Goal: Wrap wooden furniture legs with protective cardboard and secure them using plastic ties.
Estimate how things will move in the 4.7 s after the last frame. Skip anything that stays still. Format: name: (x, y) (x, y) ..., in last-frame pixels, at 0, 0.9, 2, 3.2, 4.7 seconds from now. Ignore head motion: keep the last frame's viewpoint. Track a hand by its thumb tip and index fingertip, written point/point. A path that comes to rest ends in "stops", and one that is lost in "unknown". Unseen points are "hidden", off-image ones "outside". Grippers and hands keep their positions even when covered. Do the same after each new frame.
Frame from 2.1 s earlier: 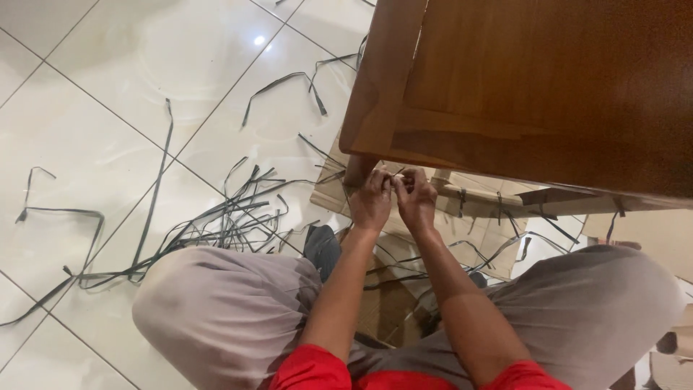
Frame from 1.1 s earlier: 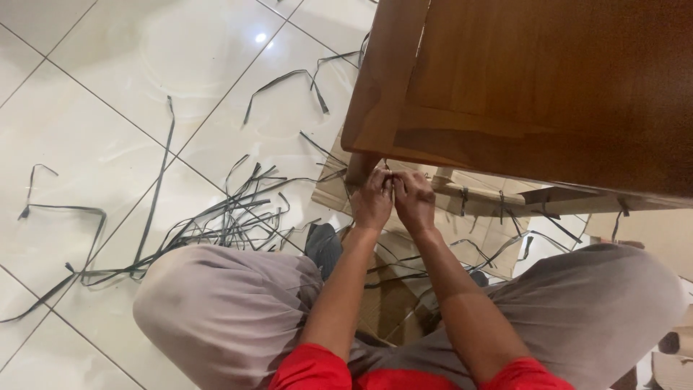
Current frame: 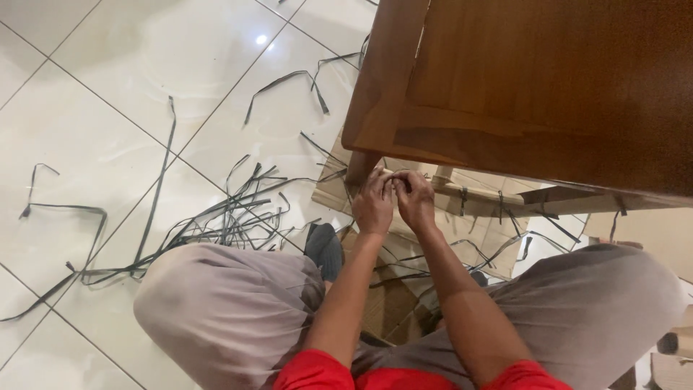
wooden chair: (533, 87) (533, 87) (533, 87) (533, 87) (549, 76)
short black plastic tie: (392, 179) (392, 178) (393, 190) (395, 189) (411, 177)
left hand: (391, 181)/(391, 177) (388, 179)/(389, 177) (391, 174)/(389, 176) (376, 184)/(372, 178) (360, 106)/(366, 102)
right hand: (395, 181)/(393, 177) (394, 183)/(393, 179) (393, 201)/(397, 205) (388, 218)/(393, 225) (623, 155)/(688, 195)

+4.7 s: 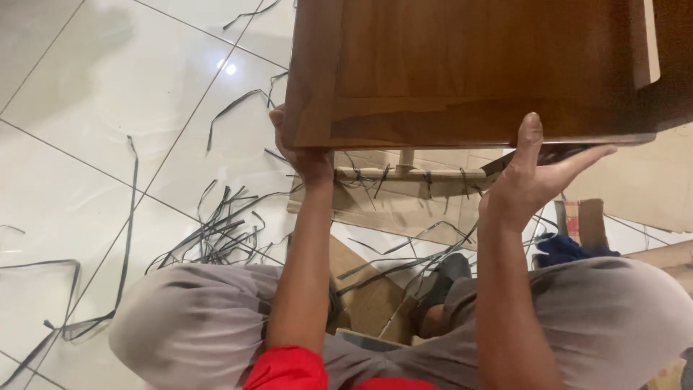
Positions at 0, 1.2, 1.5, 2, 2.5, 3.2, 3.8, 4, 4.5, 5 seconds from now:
wooden chair: (466, 60) (479, 45) (475, 49) (478, 65) (483, 72) (494, 79) (507, 85) (519, 86) stops
long black plastic strap: hidden (355, 117) (355, 117) (355, 117) (334, 154) (329, 173) (330, 170) (322, 170) (310, 168) (315, 165)
left hand: (293, 119)/(301, 114) (392, 128)/(406, 134) (393, 156)/(412, 158) (386, 153)/(396, 153) (367, 214)/(375, 194) (345, 220)/(349, 226) (341, 217)/(347, 223) (306, 221)/(314, 219) (269, 225)/(240, 230) (358, 232)/(355, 227)
right hand: (539, 121)/(609, 146) (617, 61)/(663, 23) (621, 73)/(653, 34) (658, 90)/(623, 67) (641, 91)/(609, 91) (577, 137)/(559, 133) (396, 194)/(413, 191) (405, 186)/(425, 180) (407, 188)/(421, 180) (433, 204)/(435, 184)

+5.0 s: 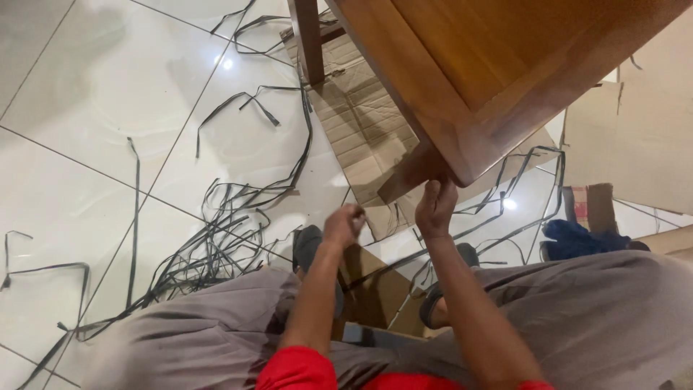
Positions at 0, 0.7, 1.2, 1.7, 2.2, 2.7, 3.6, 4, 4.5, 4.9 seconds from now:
thin black plastic tie: hidden (411, 219) (403, 212) (397, 208) (388, 213) (398, 219) (453, 241) (494, 247) (481, 266) (488, 262)
dark blue cloth: (581, 239) (581, 239) (581, 239) (581, 239) (581, 239) (581, 239) (581, 239) (581, 239) (633, 264) (613, 255)
left hand: (362, 219)/(359, 213) (411, 223)/(408, 221) (403, 213)/(404, 216) (364, 189)/(368, 192) (342, 191)/(339, 194) (344, 189)/(351, 195) (433, 213)/(436, 226) (456, 223)/(458, 238) (465, 224)/(466, 241) (469, 221)/(471, 237)
right hand: (434, 184)/(435, 163) (432, 197)/(417, 214) (436, 199)/(408, 208) (416, 218)/(413, 223) (423, 215)/(425, 218) (460, 195)/(463, 203) (482, 229)/(470, 226) (503, 258)/(498, 264) (564, 276)/(597, 267) (570, 282)/(590, 266)

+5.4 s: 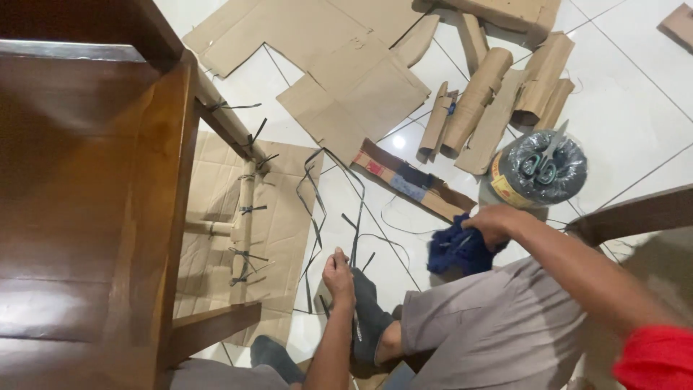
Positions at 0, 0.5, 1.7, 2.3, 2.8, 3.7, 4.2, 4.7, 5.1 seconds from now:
plain corrugated cardboard strip: (491, 122) (491, 122) (479, 134) (470, 136) (465, 128) (332, 231) (302, 243) (234, 317) (182, 350)
left hand: (337, 250)/(348, 263) (344, 258)/(354, 272) (353, 259)/(360, 272) (364, 262)/(366, 271) (361, 261)/(365, 269) (361, 221)/(336, 222) (319, 256)/(305, 228) (254, 318)/(256, 304) (185, 334)/(184, 318)
right hand: (492, 250)/(463, 231) (475, 194)/(473, 189) (459, 182)/(459, 175) (442, 186)/(440, 181) (457, 161)/(453, 157) (371, 232)/(357, 227) (335, 231)/(323, 228) (273, 290)/(264, 270) (226, 313)/(227, 288)

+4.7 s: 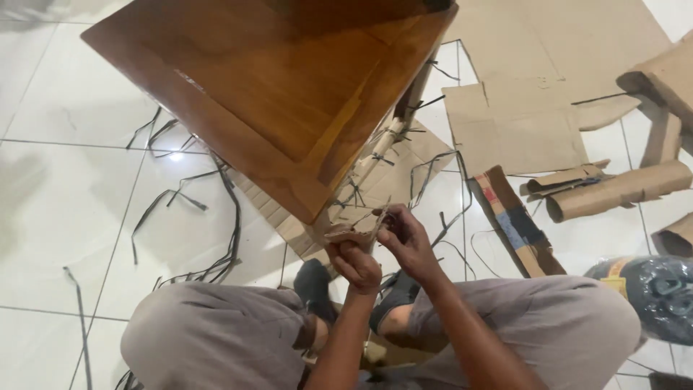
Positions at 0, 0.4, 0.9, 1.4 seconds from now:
plain corrugated cardboard strip: (355, 229) (310, 225) (314, 219) (315, 214)
left hand: (348, 244)/(356, 234) (299, 219)/(302, 208) (290, 211)/(292, 198) (343, 212)/(319, 198)
right hand: (378, 232)/(376, 214) (331, 226)/(339, 208) (322, 223)/(339, 200) (334, 222)/(327, 210)

